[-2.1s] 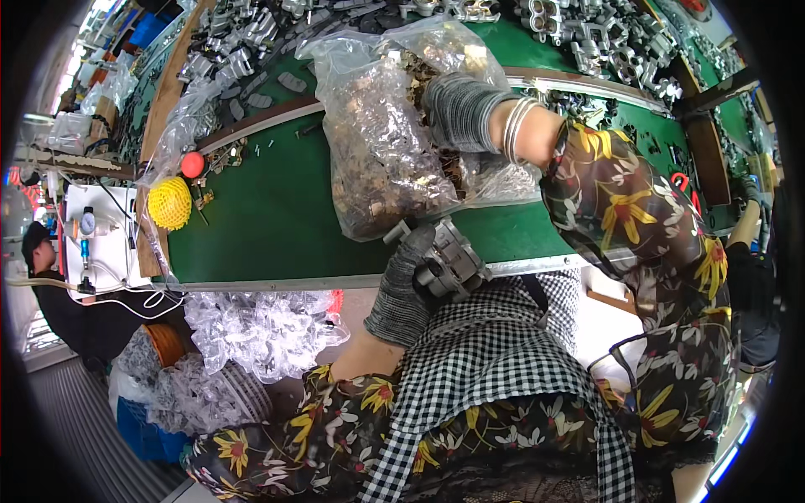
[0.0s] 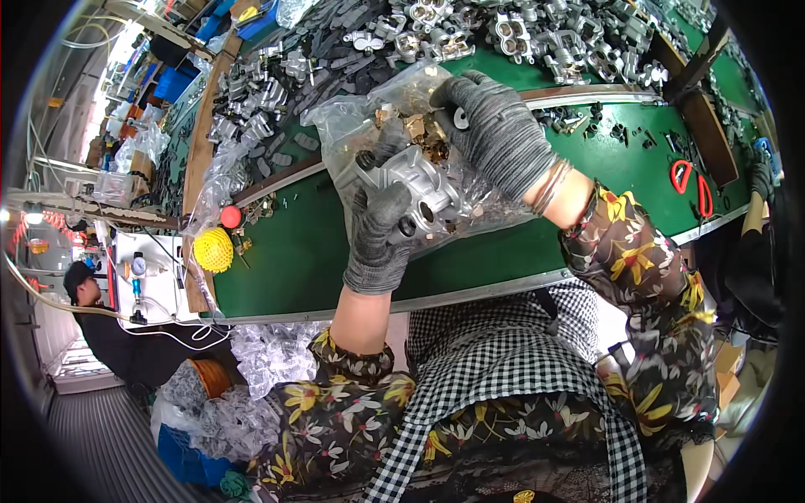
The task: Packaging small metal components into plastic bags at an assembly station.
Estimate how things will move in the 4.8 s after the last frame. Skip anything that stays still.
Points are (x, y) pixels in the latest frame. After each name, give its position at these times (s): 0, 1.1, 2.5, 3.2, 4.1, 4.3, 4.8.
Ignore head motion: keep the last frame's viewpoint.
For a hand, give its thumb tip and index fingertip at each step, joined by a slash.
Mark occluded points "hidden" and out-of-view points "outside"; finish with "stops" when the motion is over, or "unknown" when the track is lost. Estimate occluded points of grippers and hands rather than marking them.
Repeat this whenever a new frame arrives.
silver brake caliper: (418, 191) (410, 210) (369, 214) (411, 290) (441, 292) (442, 294) (434, 295)
clear plastic bag of brass clips: (415, 153) (414, 154) (418, 161) (418, 161) (435, 160) (438, 160) (422, 184)
left hand: (401, 202)/(406, 161) (381, 241)/(386, 206) (322, 197)/(348, 178) (382, 277)/(406, 253) (406, 284)/(434, 272) (414, 284)/(443, 272) (409, 283)/(440, 272)
right hand: (445, 116)/(443, 103) (440, 143)/(437, 134) (435, 171)/(437, 164) (446, 166)/(450, 159) (410, 137)/(406, 118) (440, 121)/(437, 102) (438, 174)/(434, 156)

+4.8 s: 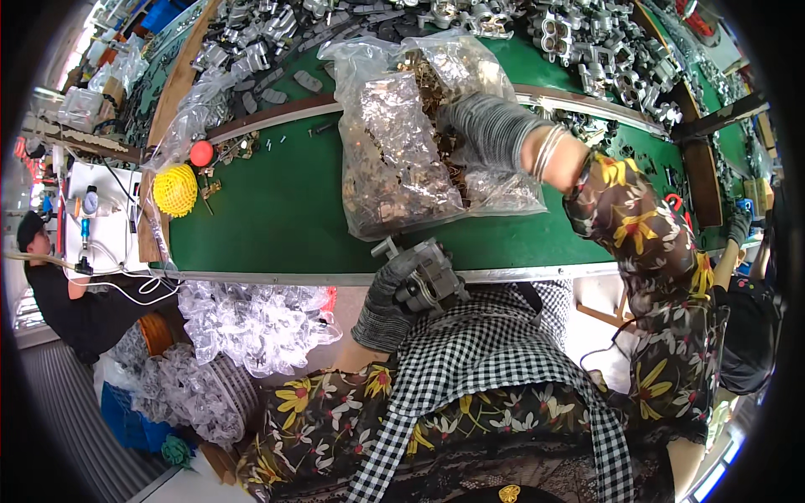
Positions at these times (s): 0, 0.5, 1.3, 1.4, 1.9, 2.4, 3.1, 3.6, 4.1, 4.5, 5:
silver brake caliper: (428, 274) (429, 278) (431, 296) (428, 298) (434, 300) (438, 295) (434, 277) (442, 284) (452, 284) (460, 283) (514, 183)
steel rod hammer tool: hidden (549, 161) hidden hidden hidden hidden (558, 239) (539, 285) (563, 243) (577, 215) (587, 194)
small brass spring clip: hidden (457, 100) (446, 304) (442, 306) (444, 297) (446, 293) (438, 272) (443, 278) (463, 253) (486, 223) (515, 184)
left hand: (405, 257)/(435, 250) (408, 262)/(433, 254) (405, 258)/(438, 272) (403, 260)/(433, 268) (419, 267)/(439, 271) (416, 262)/(437, 261) (407, 249)/(431, 250) (416, 267)/(448, 269) (450, 279)/(418, 257) (423, 261)/(448, 263) (510, 157)/(510, 148)
right hand: (452, 147)/(450, 127) (473, 88)/(477, 82) (442, 278)/(439, 262) (438, 278)/(436, 265) (441, 269)/(438, 257) (443, 268)/(443, 259) (566, 145)/(568, 160) (629, 193)/(589, 209) (438, 332)/(409, 320) (457, 285)/(453, 271) (612, 122)/(605, 133)

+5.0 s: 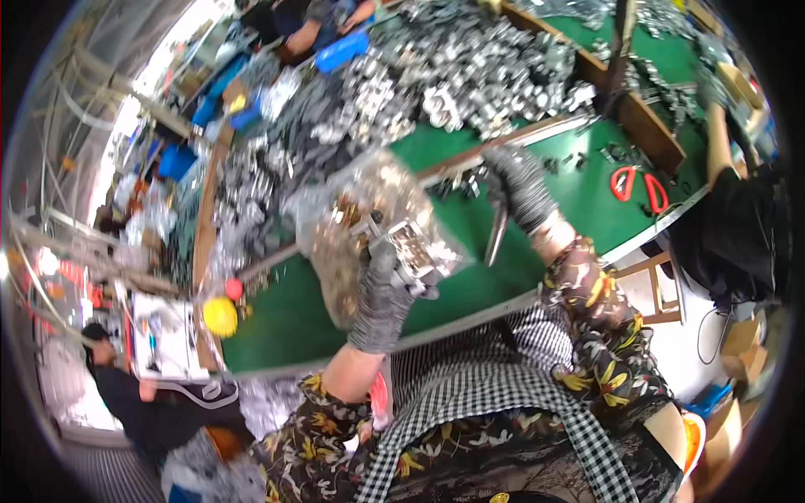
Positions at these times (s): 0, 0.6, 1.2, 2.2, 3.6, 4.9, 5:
silver brake caliper: (409, 250) (414, 33) hidden hidden hidden hidden hidden
steel rod hammer tool: (497, 226) (495, 221) (491, 220) (414, 281) hidden (462, 209) (465, 227)
left hand: (382, 237)/(407, 224) (434, 36)/(409, 39) (531, 53)/(520, 42) (365, 300)/(407, 296) (370, 319)/(396, 308) (373, 307)/(398, 302) (378, 300)/(408, 298)
right hand: (490, 153)/(490, 166) (498, 149)/(499, 159) (491, 153)/(490, 164) (402, 303)/(395, 276) (390, 216)/(390, 211) (404, 207)/(403, 203) (404, 222)/(399, 212)

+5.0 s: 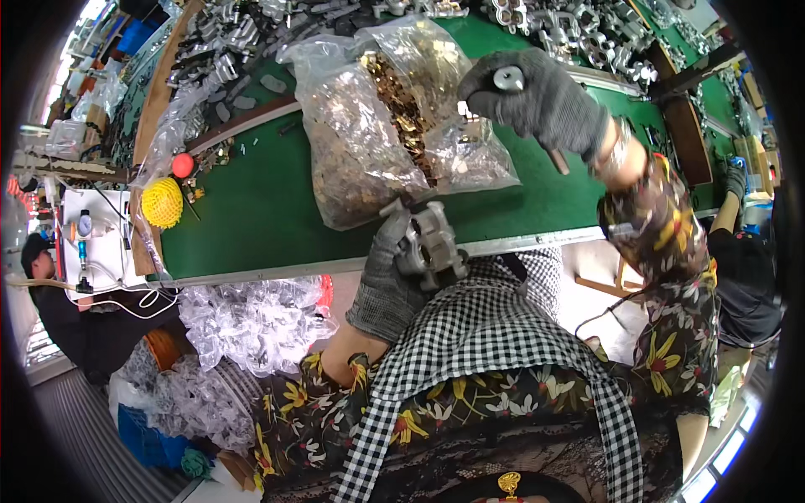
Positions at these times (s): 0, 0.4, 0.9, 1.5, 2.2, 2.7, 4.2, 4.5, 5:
silver brake caliper: (430, 243) (422, 236) (437, 253) (425, 249) (404, 244) (389, 235) (398, 219) (403, 218) (408, 225)
steel rod hammer tool: (546, 145) (521, 202) (465, 218) (453, 216) (437, 225) (418, 222) hidden (440, 158) (504, 220)
small brass spring clip: (468, 113) (461, 182) (450, 262) (438, 256) (413, 251) (397, 252) (398, 218) (413, 212) (419, 220)
left hand: (396, 206)/(431, 209) (406, 198)/(442, 204) (426, 213)/(438, 227) (397, 208)/(426, 219) (380, 205)/(404, 205) (366, 208)/(391, 205) (399, 206)/(409, 193) (370, 174)/(403, 172) (375, 176)/(414, 176)
right hand: (467, 111)/(458, 96) (457, 262)/(448, 237) (446, 232)/(446, 215) (434, 235)/(438, 218) (419, 231)/(413, 208) (407, 228)/(400, 198) (410, 183)/(409, 166) (409, 183)/(411, 167) (414, 194)/(421, 179)

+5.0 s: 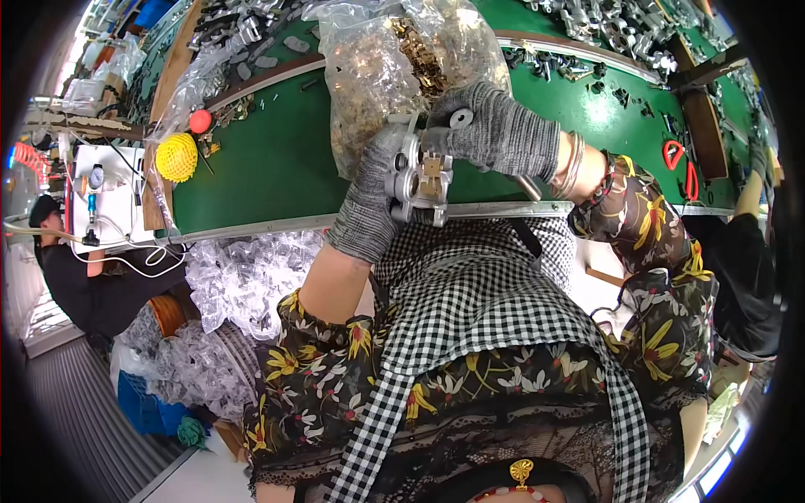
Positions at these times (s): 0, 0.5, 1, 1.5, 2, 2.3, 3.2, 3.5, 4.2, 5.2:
silver brake caliper: (420, 176) (418, 174) (419, 168) (421, 163) (417, 180) (405, 219) (420, 228) (418, 224) (477, 97) outside
steel rod hammer tool: (516, 176) (464, 123) (517, 168) (465, 123) (470, 123) (492, 181) hidden hidden (601, 130) (554, 129)
small brass spring clip: (431, 170) (428, 169) (428, 161) (429, 170) (426, 180) (411, 218) hidden hidden (484, 96) hidden
left hand: (391, 124)/(430, 131) (389, 118)/(433, 126) (393, 109)/(431, 128) (402, 105)/(435, 120) (385, 132)/(412, 143) (366, 192)/(405, 191) (396, 197)/(423, 194) (379, 200)/(416, 191) (430, 81)/(475, 88) outside
right hand: (428, 141)/(436, 132) (430, 146)/(429, 130) (432, 138)/(435, 136) (436, 149)/(445, 136) (427, 144)/(438, 126) (464, 129)/(462, 113) (391, 216)/(367, 177) (386, 188)/(368, 162) (654, 46)/(639, 75) (562, 59)/(554, 73)

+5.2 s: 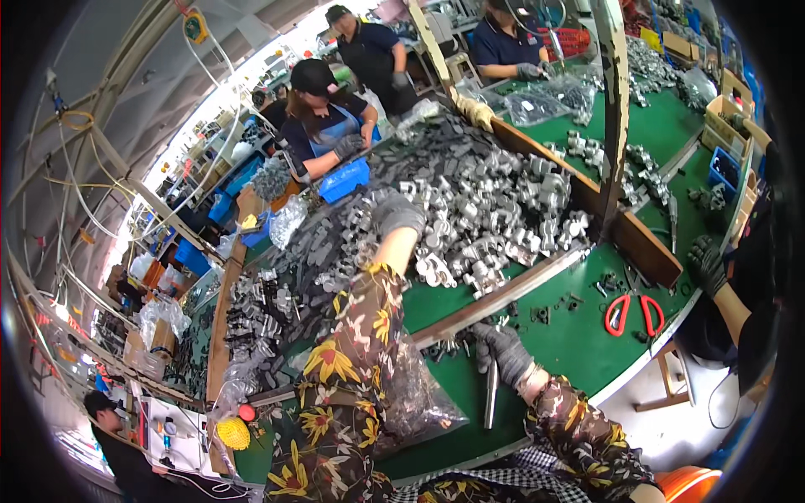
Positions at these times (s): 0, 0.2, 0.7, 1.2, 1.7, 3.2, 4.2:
silver brake caliper: hidden hidden hidden (573, 182) (503, 341) (399, 488) (397, 485)
steel rod hammer tool: (491, 390) (494, 393) (491, 387) (494, 390) (503, 396) (441, 444) (428, 400)
left hand: (422, 210)/(396, 199) (450, 194)/(426, 177) (551, 203)/(528, 178) (578, 191)/(570, 169) (499, 336)/(517, 315) (382, 481)/(406, 466) (380, 482)/(402, 470)
right hand: (480, 329)/(479, 344) (486, 331)/(484, 345) (478, 324)/(479, 340) (491, 333)/(486, 336) (526, 305)/(498, 333) (397, 410)/(410, 410) (410, 410)/(409, 398)

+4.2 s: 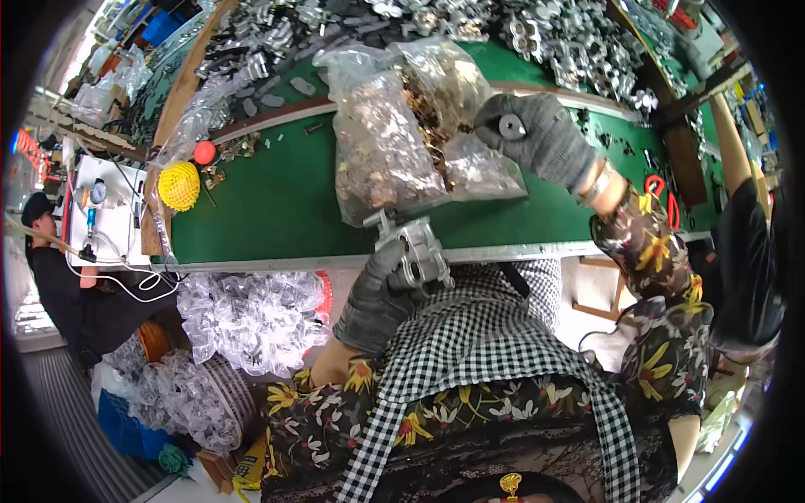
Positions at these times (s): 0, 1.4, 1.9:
silver brake caliper: (416, 251) (439, 209) (438, 210)
steel rod hammer tool: (512, 128) (469, 172) (468, 160)
small brass spring clip: (467, 128) hidden (446, 208)
left hand: (399, 239)/(422, 230) (441, 174)/(443, 181) (431, 145)/(444, 176)
right hand: (483, 133)/(482, 120) (454, 195)/(447, 165) (453, 190)/(449, 175)

